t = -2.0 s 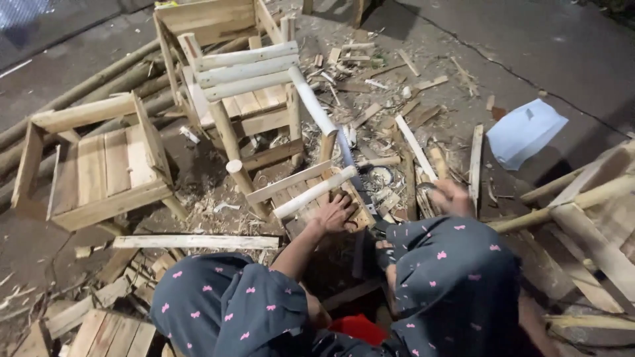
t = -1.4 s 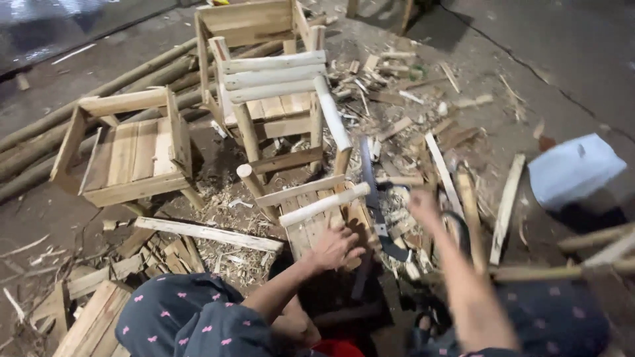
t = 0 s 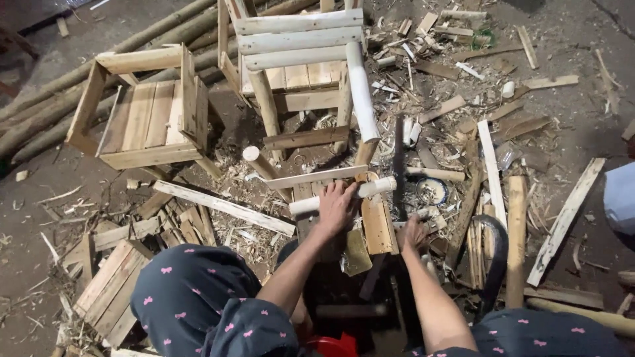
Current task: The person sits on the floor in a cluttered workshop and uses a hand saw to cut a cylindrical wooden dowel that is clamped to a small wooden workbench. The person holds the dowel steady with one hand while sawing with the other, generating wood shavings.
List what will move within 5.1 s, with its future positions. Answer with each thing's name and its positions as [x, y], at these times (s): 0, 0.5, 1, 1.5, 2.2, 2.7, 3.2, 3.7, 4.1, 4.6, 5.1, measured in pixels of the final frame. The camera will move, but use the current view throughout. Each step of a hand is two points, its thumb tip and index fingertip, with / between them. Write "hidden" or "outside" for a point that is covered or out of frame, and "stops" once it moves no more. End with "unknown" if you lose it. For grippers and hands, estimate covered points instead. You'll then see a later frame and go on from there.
hand saw: [400, 186] [413, 190] [430, 216] [402, 208] [396, 198] [394, 196] [398, 229] [398, 210] [396, 207] [390, 176] [391, 196]
left hand: [354, 204]/[355, 187] [359, 202]/[362, 186] [374, 197]/[372, 188] [383, 186]/[373, 181] [385, 185]/[376, 175] [383, 179]/[375, 180] [382, 181]/[374, 182] [383, 184]/[374, 179] stops
right hand: [418, 214]/[420, 223] [411, 219]/[430, 217] [412, 278]/[410, 271] [404, 277]/[408, 270] [398, 270]/[403, 263] [401, 271]/[407, 261] [404, 295]/[411, 284] [401, 279]/[408, 269] [398, 279]/[408, 267] [394, 246]/[403, 237] [392, 262]/[397, 259]

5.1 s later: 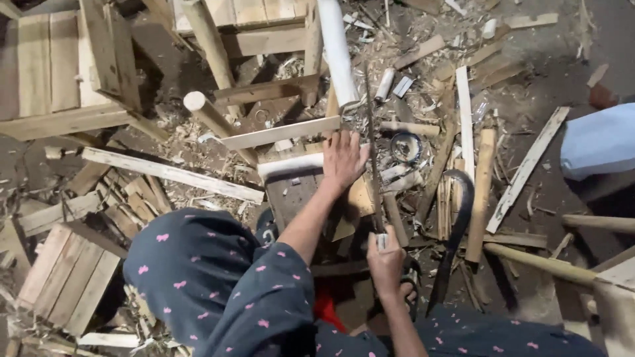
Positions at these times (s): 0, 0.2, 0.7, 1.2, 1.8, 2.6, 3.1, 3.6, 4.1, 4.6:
hand saw: [374, 169] [376, 171] [376, 176] [376, 181] [385, 190] [388, 177] [388, 177] [388, 177] [389, 182] [392, 184]
left hand: [362, 145]/[350, 139] [363, 155]/[352, 145] [275, 193]/[259, 190] [293, 187]/[290, 162] [353, 155]/[348, 151] [349, 156]/[343, 150] [352, 157]/[344, 151] [354, 158]/[346, 152] [352, 155]/[343, 154] [355, 149]/[347, 144]
right hand: [373, 234]/[377, 230] [372, 238]/[378, 235] [372, 239]/[380, 230] [371, 244]/[380, 235] [375, 238]/[386, 230] [316, 305]/[315, 264] [276, 354]/[276, 355] [312, 352]/[310, 333] [355, 251]/[363, 251] [362, 257]/[392, 234]

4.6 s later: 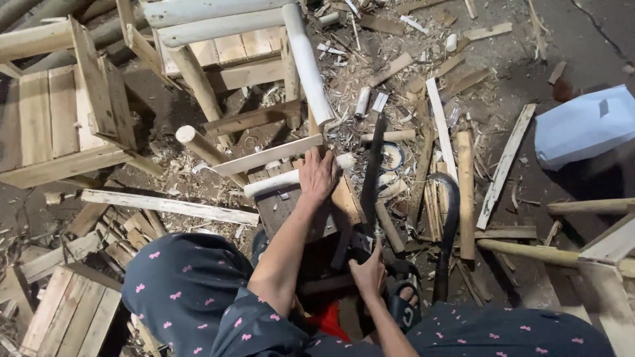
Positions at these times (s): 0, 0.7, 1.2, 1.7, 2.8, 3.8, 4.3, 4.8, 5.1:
hand saw: [370, 188] [385, 172] [357, 163] [356, 143] [364, 183] [354, 150] [357, 161] [362, 160] [348, 148]
left hand: [335, 161]/[328, 158] [336, 157]/[324, 152] [338, 155]/[326, 139] [341, 154]/[331, 146] [334, 151]/[332, 157] [340, 159]/[332, 156] [339, 157]/[331, 153] [346, 164]/[339, 161] [338, 157]/[333, 156]
right hand: [354, 264]/[380, 238] [380, 250]/[378, 247] [368, 235]/[377, 228] [368, 223]/[377, 214] [378, 262]/[387, 251] [364, 225]/[372, 199] [368, 235]/[375, 223] [365, 228]/[378, 218] [357, 211]/[369, 198]

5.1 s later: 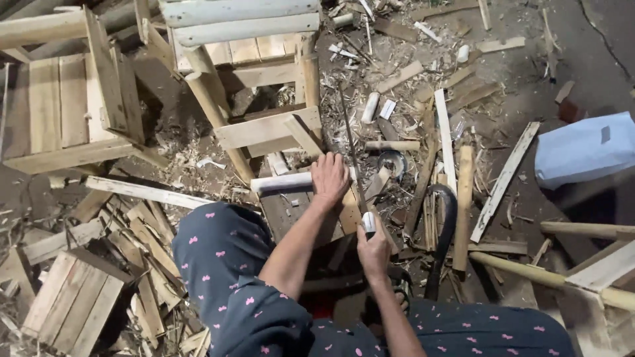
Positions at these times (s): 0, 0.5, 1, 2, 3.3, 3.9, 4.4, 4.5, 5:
hand saw: [355, 167] [356, 159] [362, 172] [368, 196] [359, 188] [357, 203] [364, 207] stops
left hand: [343, 166]/[338, 164] [343, 160]/[335, 164] [339, 159]/[332, 158] [336, 156]/[333, 160] [340, 159]/[328, 159] [333, 143]/[329, 164] [346, 158]/[336, 172] [346, 157]/[336, 166] [341, 148]/[334, 168]
right hand: [359, 223]/[371, 211] [360, 219]/[369, 208] [375, 236]/[381, 220] [380, 258]/[388, 246] [367, 258]/[375, 244] [368, 268]/[372, 259] [373, 284]/[379, 273] stops

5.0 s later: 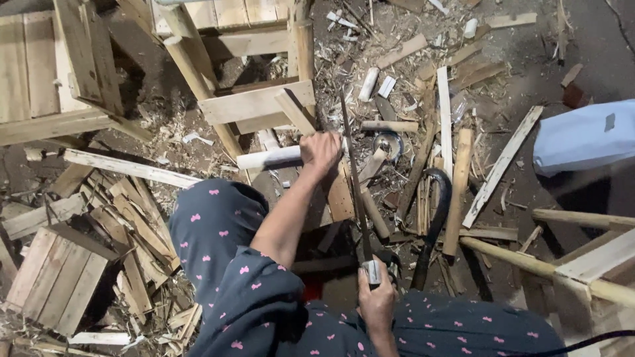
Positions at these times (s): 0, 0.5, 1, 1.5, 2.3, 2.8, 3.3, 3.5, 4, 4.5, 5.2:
hand saw: [357, 193] [355, 181] [352, 170] [362, 192] [355, 164] [351, 164] [355, 178] [362, 201] [360, 180] [358, 153] [361, 192]
left hand: [336, 127]/[327, 147] [335, 127]/[333, 146] [335, 123]/[331, 145] [335, 133]/[336, 150] [337, 139]/[341, 140] [327, 131]/[331, 128] [335, 132]/[328, 125] [334, 133]/[335, 146] [341, 141]/[338, 143] [345, 145]/[342, 149] [338, 137]/[339, 151]
right hand: [362, 270]/[372, 256] [360, 253]/[366, 243] [358, 250]/[363, 244] [372, 276]/[390, 242] [368, 241]/[373, 209] [363, 229]/[364, 195] [367, 260]/[375, 221] [375, 289]/[383, 246] [372, 260]/[373, 224] [364, 223]/[370, 191] [368, 267]/[373, 233]

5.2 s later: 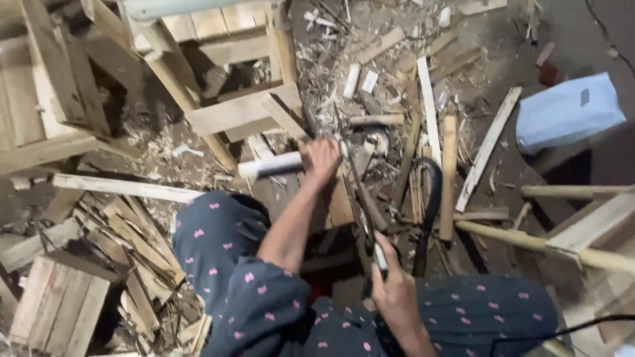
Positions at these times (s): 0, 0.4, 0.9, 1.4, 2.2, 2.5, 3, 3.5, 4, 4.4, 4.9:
hand saw: [358, 190] [356, 176] [362, 183] [361, 195] [360, 192] [347, 184] [344, 178] stops
pale wooden dowel: [292, 161] [294, 157] [299, 166] [305, 180] [275, 182] [275, 182] [275, 182] [285, 162] [283, 159] [282, 155] [281, 153]
small wooden plank workbench: [302, 197] [302, 197] [302, 197] [302, 197] [309, 201] [294, 189] stops
left hand: [330, 139]/[333, 152] [333, 151]/[334, 164] [329, 135]/[332, 153] [288, 152]/[282, 137] [273, 180]/[263, 191] [259, 165]/[243, 169] [283, 155]/[270, 139] [338, 143]/[321, 115] [306, 161]/[326, 147] [349, 194]/[340, 178] [324, 129]/[317, 129]
right hand: [373, 262]/[374, 229] [368, 252]/[371, 221] [378, 259]/[385, 229] [372, 271]/[384, 246] [369, 268]/[380, 250] [355, 252]/[366, 235] stops

